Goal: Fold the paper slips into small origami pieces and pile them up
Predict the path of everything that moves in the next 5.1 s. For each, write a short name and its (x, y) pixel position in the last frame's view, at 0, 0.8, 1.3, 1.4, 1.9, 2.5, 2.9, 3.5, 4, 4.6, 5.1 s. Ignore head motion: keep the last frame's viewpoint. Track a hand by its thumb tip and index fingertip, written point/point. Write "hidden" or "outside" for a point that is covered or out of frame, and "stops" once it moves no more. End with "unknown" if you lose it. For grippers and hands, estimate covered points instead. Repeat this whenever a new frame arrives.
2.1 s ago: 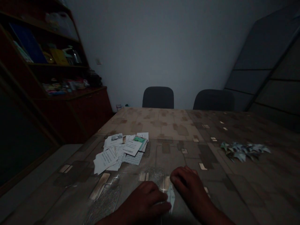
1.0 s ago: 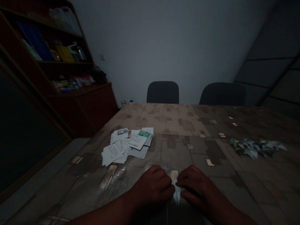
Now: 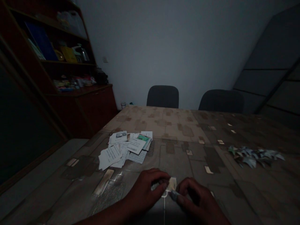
small folded pale origami paper: (174, 196) (172, 196) (172, 190) (174, 188) (174, 191) (172, 185) (171, 184) (172, 188) (173, 188) (172, 187) (171, 185)
left hand: (167, 186)/(172, 181) (168, 188)/(166, 192) (172, 179)/(166, 184) (169, 175)/(168, 176) (171, 176)/(168, 181) (172, 182)/(170, 177) (169, 190)/(172, 178) (169, 185)/(170, 184) (171, 185)/(168, 186) (171, 181)/(168, 177) (168, 180)/(164, 174)
right hand: (178, 195)/(181, 199) (174, 194)/(179, 199) (175, 184)/(176, 190) (177, 183)/(177, 187) (177, 184)/(175, 190) (174, 187)/(175, 193) (175, 189)/(175, 194) (175, 186)/(177, 192) (179, 189)/(180, 194) (177, 186)/(180, 191) (177, 182)/(179, 183)

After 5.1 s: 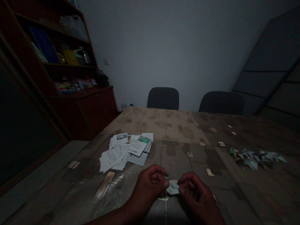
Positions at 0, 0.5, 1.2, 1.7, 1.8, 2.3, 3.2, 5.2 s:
small folded pale origami paper: (173, 188) (172, 189) (173, 192) (175, 196) (174, 196) (176, 197) (174, 193) (183, 189)
left hand: (170, 183)/(166, 177) (170, 184)/(168, 178) (172, 189)/(172, 176) (173, 195)/(175, 179) (171, 194)/(174, 180) (172, 198)/(172, 199) (169, 193)/(170, 196) (180, 189)/(177, 191)
right hand: (179, 185)/(181, 186) (178, 188)/(178, 191) (177, 189)/(183, 199) (178, 193)/(182, 202) (179, 193)/(183, 201) (180, 196)/(180, 202) (181, 191)/(181, 199) (187, 191)/(185, 196)

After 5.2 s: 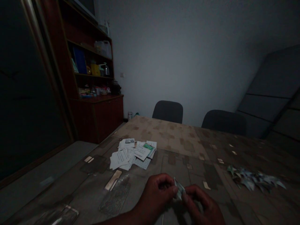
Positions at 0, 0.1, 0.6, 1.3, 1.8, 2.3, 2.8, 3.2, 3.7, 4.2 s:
small folded pale origami paper: (180, 191) (180, 186) (173, 197) (173, 200) (174, 199) (173, 195) (174, 196) (174, 196) (174, 197) (175, 199)
left hand: (177, 189)/(174, 191) (177, 191)/(173, 189) (173, 192)/(170, 194) (174, 187)/(172, 196) (174, 188)/(172, 196) (177, 201)/(174, 195) (177, 205)/(173, 194) (179, 205)/(175, 194) (174, 205)/(174, 195) (172, 201)/(172, 199)
right hand: (182, 193)/(181, 199) (184, 193)/(184, 199) (179, 206)/(178, 204) (178, 209)/(175, 206) (179, 206)/(176, 207) (179, 205)/(176, 200) (178, 204)/(176, 200) (179, 203)/(178, 208) (179, 202)/(178, 207) (181, 203)/(181, 208)

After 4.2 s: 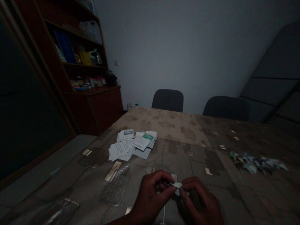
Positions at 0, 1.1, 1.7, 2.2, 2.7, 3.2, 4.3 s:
left hand: (173, 189)/(174, 187) (174, 183)/(173, 190) (175, 185)/(173, 189) (171, 182)/(172, 186) (172, 184)/(173, 188) (172, 188)/(174, 192) (171, 183)/(170, 187)
right hand: (183, 191)/(184, 196) (180, 187)/(180, 186) (179, 187)/(181, 199) (183, 186)/(185, 198) (181, 189)/(181, 200) (178, 189)/(182, 202) (182, 186)/(186, 200)

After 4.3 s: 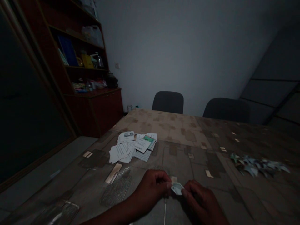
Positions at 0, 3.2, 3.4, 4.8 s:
left hand: (172, 185)/(171, 190) (178, 185)/(173, 188) (177, 187)/(172, 187) (179, 190)/(176, 192)

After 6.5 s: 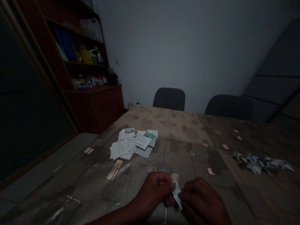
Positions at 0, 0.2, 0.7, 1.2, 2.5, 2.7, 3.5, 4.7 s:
small folded pale origami paper: (177, 195) (177, 196) (178, 198) (181, 196) (177, 193) (177, 191) (176, 188) (180, 186)
left hand: (178, 184)/(172, 189) (178, 185)/(173, 189) (179, 188)/(174, 190) (181, 197)/(177, 192) (174, 193)/(173, 181) (175, 191)/(171, 182) (179, 184)/(173, 184) (181, 190)/(177, 193)
right hand: (185, 198)/(179, 198) (184, 199)/(178, 199) (182, 197)/(181, 204) (182, 193)/(184, 199) (181, 191)/(183, 201) (181, 190)/(184, 199) (184, 194)/(178, 193) (183, 191)/(184, 199)

